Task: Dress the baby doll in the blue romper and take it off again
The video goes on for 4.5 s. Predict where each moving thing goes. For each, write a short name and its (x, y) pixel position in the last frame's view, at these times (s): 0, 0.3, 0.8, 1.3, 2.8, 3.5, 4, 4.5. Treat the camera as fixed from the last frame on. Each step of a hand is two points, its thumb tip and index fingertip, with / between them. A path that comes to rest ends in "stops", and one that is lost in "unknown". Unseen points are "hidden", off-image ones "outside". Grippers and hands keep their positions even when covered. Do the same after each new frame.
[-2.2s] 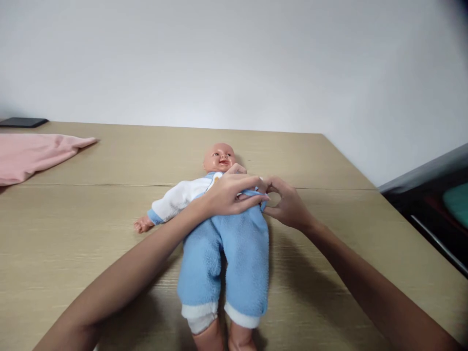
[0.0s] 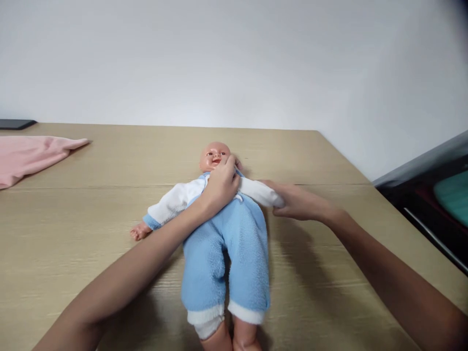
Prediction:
baby doll in white clothes: (223, 214) (223, 215) (225, 217) (227, 215) (225, 221) (227, 214) (233, 214) (232, 210)
blue elephant romper: (226, 237) (226, 239) (226, 237) (228, 236) (227, 241) (228, 231) (236, 230) (233, 236)
left hand: (233, 176)/(242, 171) (240, 177)/(241, 170) (190, 212)/(193, 206) (188, 200)/(187, 207) outside/(189, 318) (263, 206)/(257, 185) (284, 171)/(279, 160) (208, 131)/(225, 142)
right hand: (270, 207)/(256, 183) (274, 202)/(264, 187) (259, 208)/(256, 207) (255, 199)/(257, 205) (297, 322)/(299, 284) (279, 203)/(286, 194) (311, 177)/(337, 150) (259, 217)/(255, 201)

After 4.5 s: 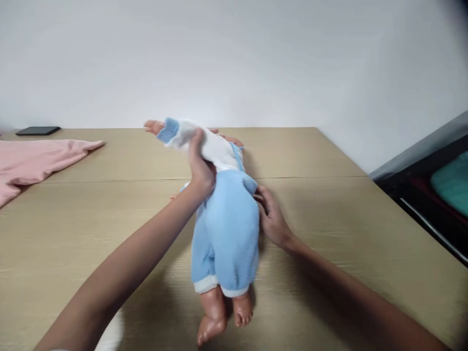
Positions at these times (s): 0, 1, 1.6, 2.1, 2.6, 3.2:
baby doll in white clothes: (225, 195) hidden (194, 200) (196, 196) (193, 197) (191, 197)
blue elephant romper: (227, 219) (190, 225) (187, 232) (192, 229) (186, 229) (183, 227)
right hand: (248, 200)/(246, 188) (217, 180)/(225, 188) (184, 182)/(192, 181) (189, 165)/(196, 175) (220, 206)/(224, 205) (219, 204)/(223, 203)

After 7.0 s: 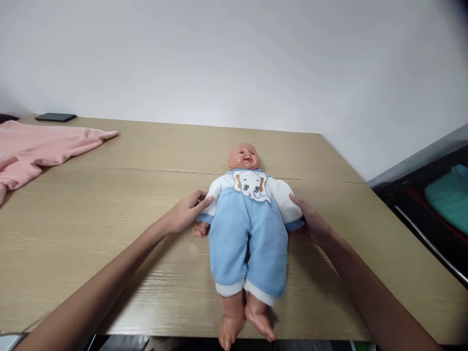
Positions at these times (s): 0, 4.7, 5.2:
baby doll in white clothes: (249, 210) outside outside
left hand: (215, 197)/(210, 203) outside/(163, 349) (188, 317)/(190, 304)

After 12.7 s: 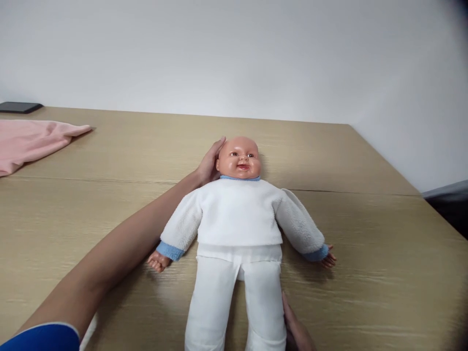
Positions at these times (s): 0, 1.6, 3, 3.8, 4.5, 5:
left hand: (226, 136)/(243, 150) outside outside unknown
right hand: (232, 167)/(226, 156) outside unknown

